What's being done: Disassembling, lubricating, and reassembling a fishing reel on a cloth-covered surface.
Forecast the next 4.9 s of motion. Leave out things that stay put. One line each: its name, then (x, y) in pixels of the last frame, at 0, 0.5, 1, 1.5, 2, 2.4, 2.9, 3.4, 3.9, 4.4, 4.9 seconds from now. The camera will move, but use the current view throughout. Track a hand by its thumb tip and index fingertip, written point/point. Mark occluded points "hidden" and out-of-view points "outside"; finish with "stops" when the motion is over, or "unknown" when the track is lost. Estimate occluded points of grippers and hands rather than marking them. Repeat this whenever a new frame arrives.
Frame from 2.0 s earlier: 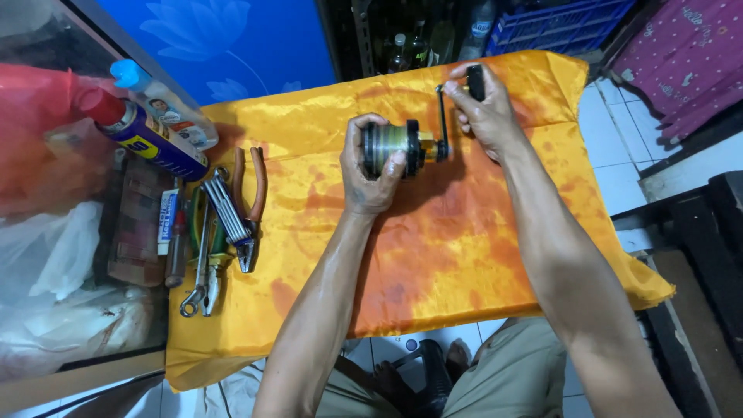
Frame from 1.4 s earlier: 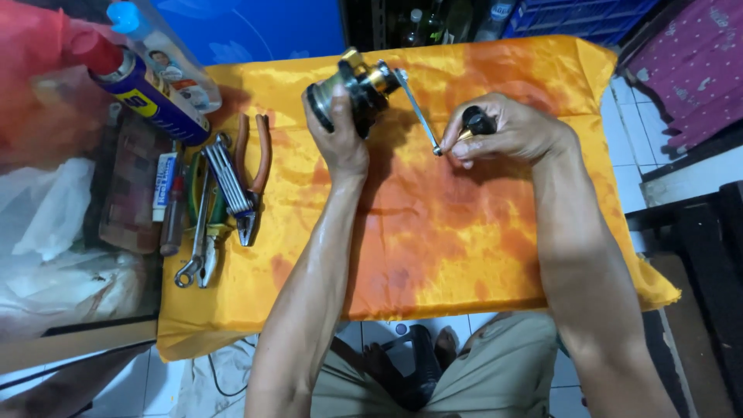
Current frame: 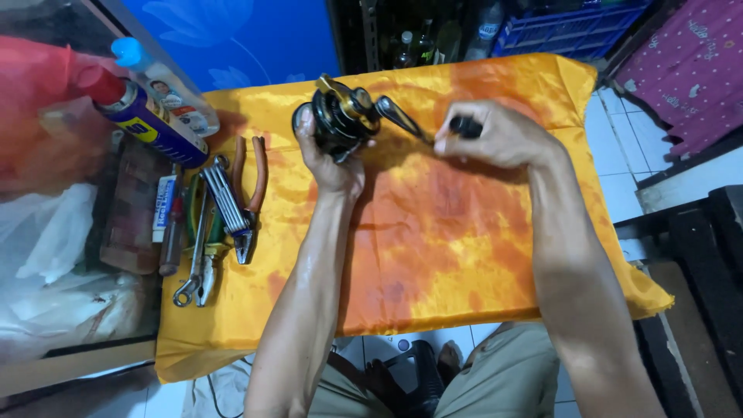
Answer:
black and gold fishing reel: (344, 117) (391, 131) (362, 127) (346, 118) (405, 146) (336, 122) (393, 140) (376, 133) (342, 115) (402, 143) (390, 134)
left hand: (303, 118)/(324, 103) (391, 136)/(374, 112) (362, 136)/(367, 114) (343, 120)/(328, 102) (387, 155)/(384, 120) (301, 127)/(316, 103) (387, 143)/(378, 116) (364, 144)/(355, 112) (329, 126)/(316, 105) (409, 152)/(383, 116) (379, 135)/(373, 111)
right hand: (443, 151)/(443, 142) (476, 82)/(486, 71) (431, 116)/(438, 108) (445, 166)/(446, 147) (451, 85)/(459, 78) (438, 134)/(438, 128) (480, 50)/(482, 58) (443, 111)/(446, 108) (437, 142)/(437, 142) (486, 65)/(488, 62) (481, 74)/(480, 40)

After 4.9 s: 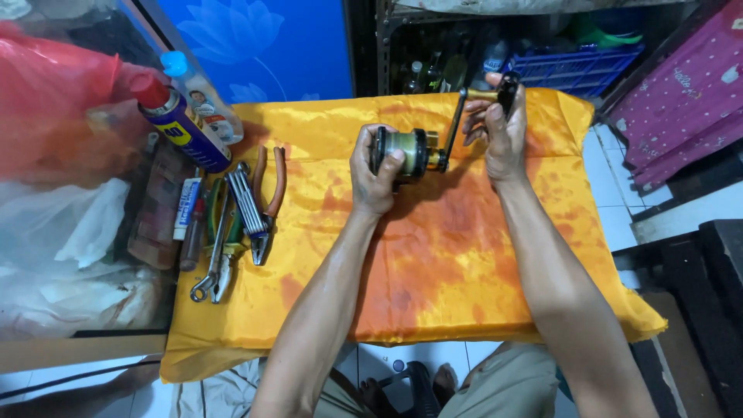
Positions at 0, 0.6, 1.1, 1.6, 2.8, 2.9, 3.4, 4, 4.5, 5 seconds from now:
black and gold fishing reel: (409, 153) (412, 145) (420, 142) (414, 147) (410, 150) (412, 148) (410, 154) (387, 143) (352, 133) (372, 133)
left hand: (400, 152)/(394, 131) (401, 145)/(391, 115) (417, 138)/(406, 112) (416, 147)/(393, 114) (398, 140)/(400, 129) (400, 140)/(402, 133) (403, 131)/(409, 137) (355, 122)/(384, 121) (316, 128)/(342, 127) (365, 121)/(355, 121)
right hand: (494, 104)/(493, 76) (417, 158)/(424, 109) (410, 177)/(428, 109) (407, 184)/(426, 106) (463, 176)/(424, 114) (460, 168)/(426, 119) (473, 108)/(455, 97) (483, 101)/(477, 84) (472, 123)/(461, 87) (453, 162)/(443, 145)

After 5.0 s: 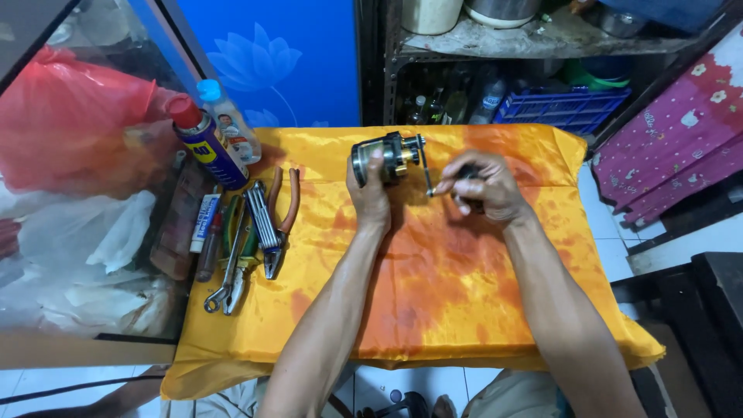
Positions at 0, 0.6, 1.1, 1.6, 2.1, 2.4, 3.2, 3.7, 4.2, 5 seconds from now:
black and gold fishing reel: (384, 159) (419, 181) (431, 185) (380, 166) (397, 165) (423, 182) (400, 177) (367, 157) (411, 172) (420, 186)
left hand: (378, 148)/(369, 148) (427, 179)/(412, 152) (435, 191)/(414, 150) (360, 158)/(365, 154) (391, 155)/(382, 156) (435, 181)/(418, 165) (395, 172)/(388, 162) (344, 147)/(359, 154) (420, 166)/(401, 159) (430, 182)/(418, 163)
right hand: (460, 186)/(451, 171) (525, 110)/(516, 98) (465, 140)/(468, 132) (446, 164)/(450, 144) (454, 180)/(458, 181) (517, 127)/(506, 137) (463, 145)/(469, 150) (431, 192)/(437, 195) (492, 137)/(482, 138) (491, 125)/(489, 139)

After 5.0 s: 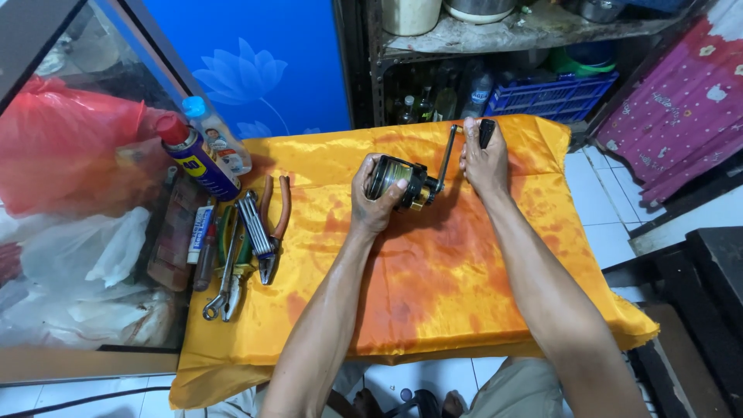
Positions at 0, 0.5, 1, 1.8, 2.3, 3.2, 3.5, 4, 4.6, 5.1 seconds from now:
black and gold fishing reel: (403, 183) (395, 180) (372, 170) (357, 162) (394, 178) (339, 161) (368, 163) (401, 182) (394, 179) (340, 160)
left hand: (409, 179)/(398, 162) (396, 170)/(390, 162) (361, 156)/(362, 159) (345, 148)/(347, 153) (398, 169)/(388, 164) (318, 151)/(337, 157) (369, 154)/(358, 155) (416, 182)/(396, 165) (386, 178)/(384, 162) (324, 160)/(335, 159)
right hand: (468, 121)/(468, 135) (464, 124)/(463, 136) (442, 138)/(448, 138) (404, 196)/(404, 188) (479, 122)/(473, 132) (408, 190)/(410, 187) (422, 177)/(421, 174) (494, 118)/(479, 127) (452, 131)/(454, 143) (416, 176)/(417, 178)

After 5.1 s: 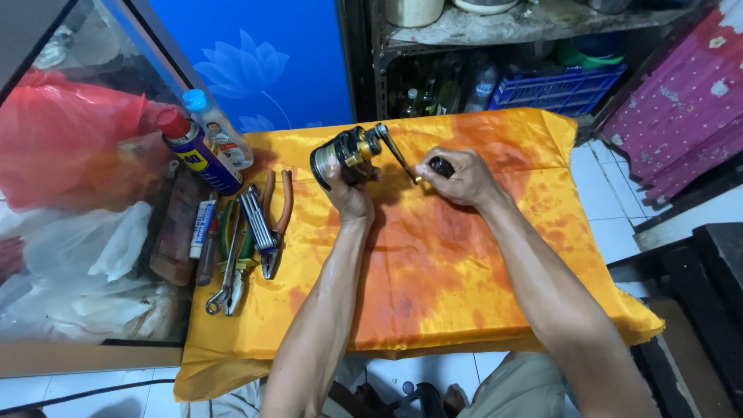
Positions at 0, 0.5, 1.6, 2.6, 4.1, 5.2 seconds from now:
black and gold fishing reel: (346, 157) (383, 161) (362, 170) (407, 176) (391, 165) (423, 199)
left hand: (330, 157)/(341, 156) (391, 154)/(369, 154) (331, 155)/(354, 153) (410, 165)/(402, 160) (402, 158)/(383, 157) (426, 213)/(410, 173)
right hand: (422, 174)/(423, 175) (458, 144)/(449, 146) (438, 152)/(440, 152) (502, 116)/(492, 115) (470, 146)/(462, 148) (455, 122)/(456, 141)

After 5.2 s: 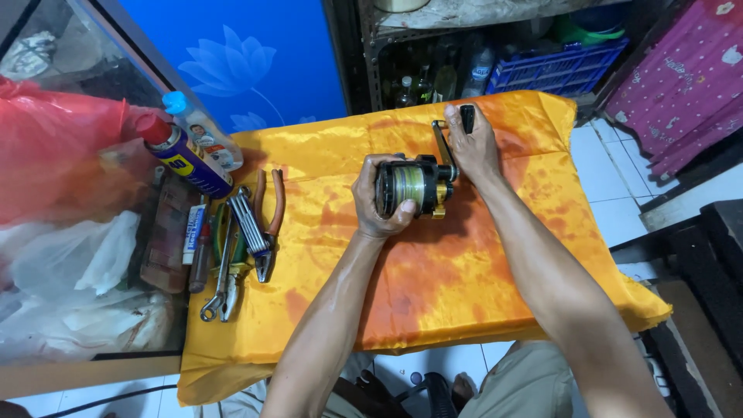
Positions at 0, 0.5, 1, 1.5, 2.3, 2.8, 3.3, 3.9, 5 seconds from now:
black and gold fishing reel: (416, 187) (380, 168) (349, 156) (363, 161) (369, 160) (379, 164) (379, 164) (346, 158) (333, 148)
left hand: (418, 202)/(400, 160) (361, 164)/(364, 154) (311, 149)/(347, 144) (332, 150)/(362, 140) (337, 146)/(374, 137) (342, 149)/(374, 140) (332, 148)/(367, 143) (304, 151)/(344, 149) (294, 146)/(323, 145)
right hand: (447, 104)/(449, 124) (438, 114)/(445, 118) (422, 128)/(449, 92) (368, 179)/(377, 134) (383, 176)/(385, 149) (364, 192)/(380, 152) (369, 198)/(379, 182) (409, 151)/(427, 115) (413, 172)/(413, 161)

